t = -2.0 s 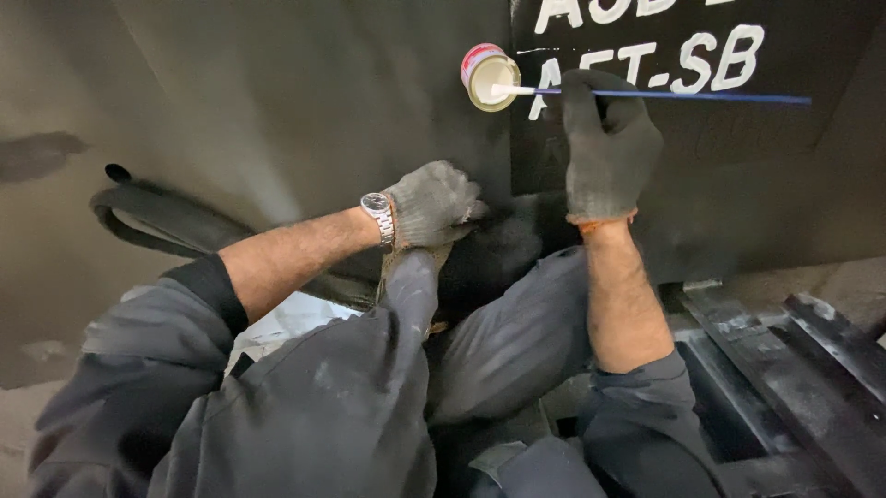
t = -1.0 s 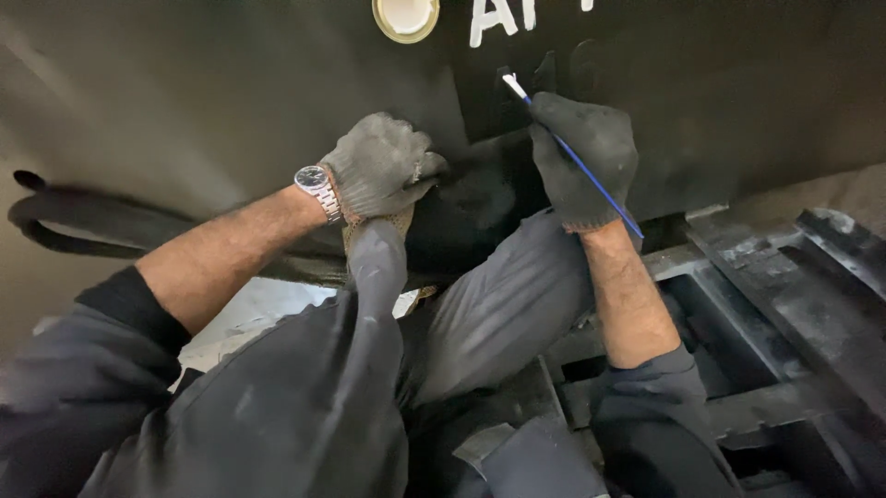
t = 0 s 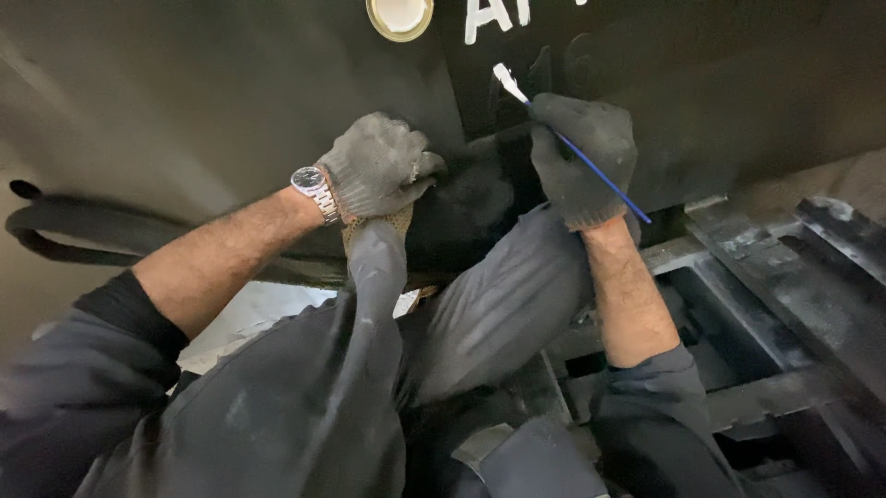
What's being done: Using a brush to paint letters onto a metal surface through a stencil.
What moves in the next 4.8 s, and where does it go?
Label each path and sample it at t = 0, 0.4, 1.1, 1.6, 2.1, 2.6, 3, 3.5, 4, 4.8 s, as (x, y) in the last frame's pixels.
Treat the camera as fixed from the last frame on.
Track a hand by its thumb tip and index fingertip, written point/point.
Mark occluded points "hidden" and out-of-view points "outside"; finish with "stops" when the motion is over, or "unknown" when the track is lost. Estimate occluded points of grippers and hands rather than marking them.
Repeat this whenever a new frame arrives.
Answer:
blue-handled paintbrush: (573, 147) (575, 151) (585, 164) (546, 159) (545, 164) (537, 191) (587, 90) (525, 41) outside (601, 132)
right hand: (538, 122)/(536, 107) (541, 128)/(537, 115) (552, 143)/(546, 130) (515, 116)/(514, 109) (517, 120)/(515, 118) (505, 148)/(502, 142) (494, 65)/(494, 45) (423, 13)/outside outside (543, 123)/(546, 104)

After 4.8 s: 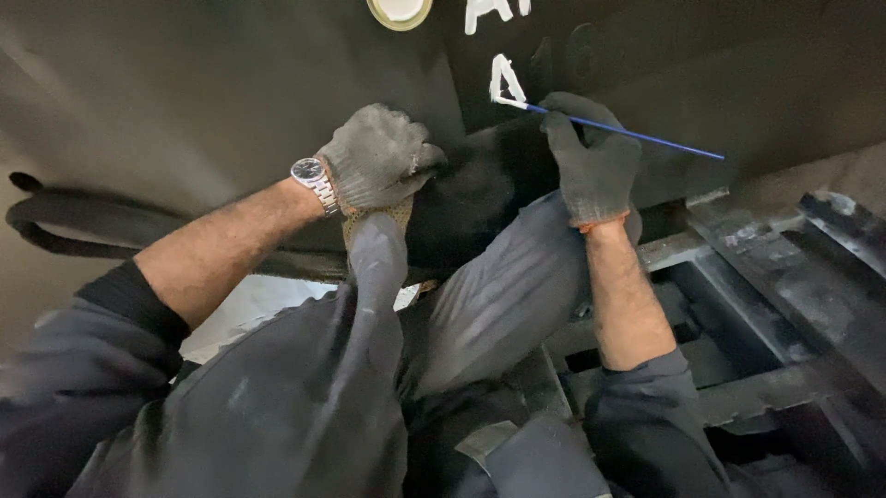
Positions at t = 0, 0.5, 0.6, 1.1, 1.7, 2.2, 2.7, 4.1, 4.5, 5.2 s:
blue-handled paintbrush: (609, 129) (625, 126) (618, 127) (611, 151) (548, 184) (547, 181) (545, 193) (590, 159) (605, 158) (616, 158)
right hand: (551, 120)/(555, 101) (571, 114)/(575, 99) (561, 115)/(565, 100) (559, 122)/(567, 105) (514, 148)/(514, 141) (517, 148)/(515, 138) (513, 156)/(512, 152) (553, 133)/(552, 115) (560, 134)/(558, 120) (567, 131)/(566, 114)

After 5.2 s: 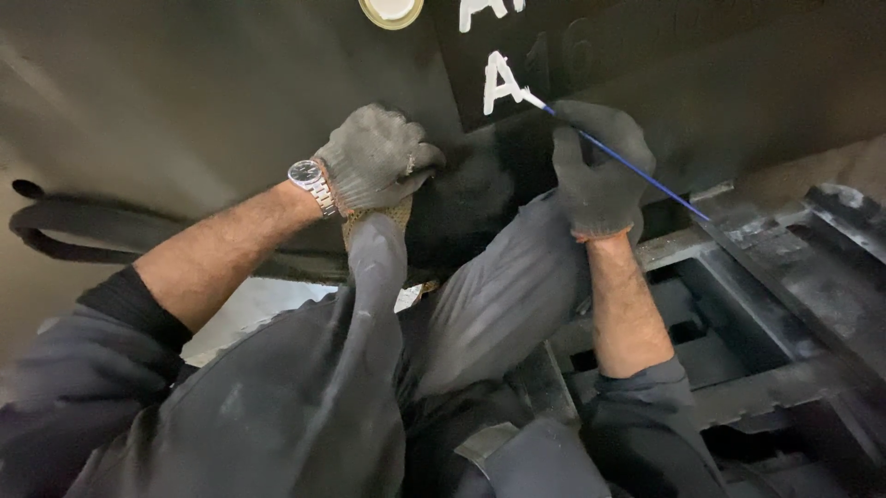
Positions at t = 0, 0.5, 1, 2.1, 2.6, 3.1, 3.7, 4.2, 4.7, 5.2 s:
blue-handled paintbrush: (613, 154) (522, 40) outside (674, 94) (655, 89) (658, 88) (655, 87) (661, 90) (615, 137) (602, 137)
right hand: (563, 127)/(561, 111) (431, 11)/outside outside (619, 82)/(623, 64) (588, 73)/(593, 61) (592, 72)/(597, 59) (594, 76)/(601, 63) (600, 71)/(608, 53) (581, 96)/(587, 82) (567, 102)/(572, 86)

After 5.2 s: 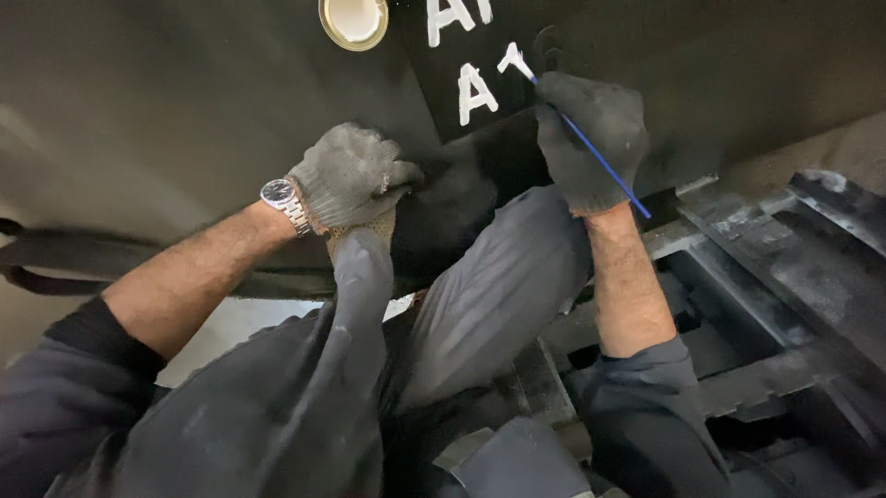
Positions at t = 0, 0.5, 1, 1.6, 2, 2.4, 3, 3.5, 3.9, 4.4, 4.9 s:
blue-handled paintbrush: (579, 134) (578, 145) (578, 151) (582, 157) (573, 131) (582, 156) (592, 159) (595, 31) (433, 24) outside (597, 42)
right hand: (541, 101)/(544, 85) (544, 110)/(539, 99) (543, 124)/(538, 113) (546, 129)/(541, 117) (538, 94)/(535, 81) (544, 126)/(541, 117) (551, 129)/(548, 117) (486, 2)/outside (358, 8)/outside outside (599, 40)/(578, 29)

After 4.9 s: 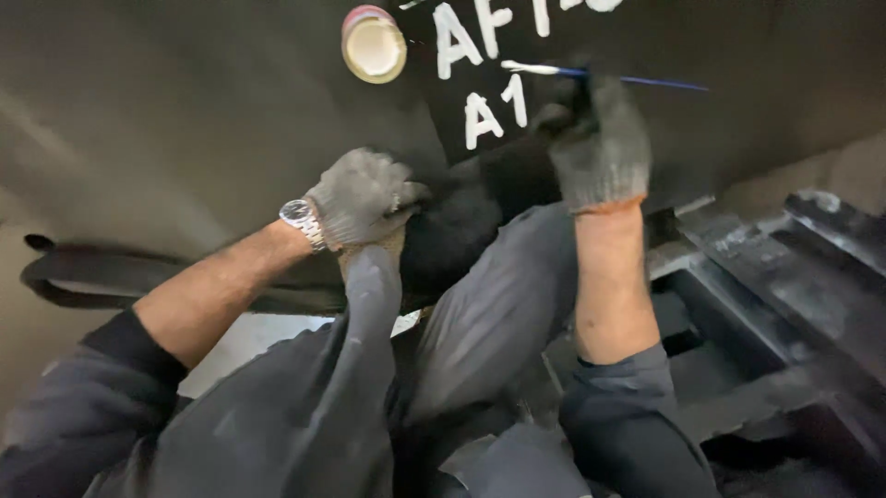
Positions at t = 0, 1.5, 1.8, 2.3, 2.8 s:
blue-handled paintbrush: (605, 76) (606, 151) (608, 155) (610, 169) (608, 173)
right hand: (606, 74)/(587, 64) (567, 122)/(574, 109) (570, 122)/(576, 109) (571, 133)/(573, 123) (574, 148)/(573, 137)

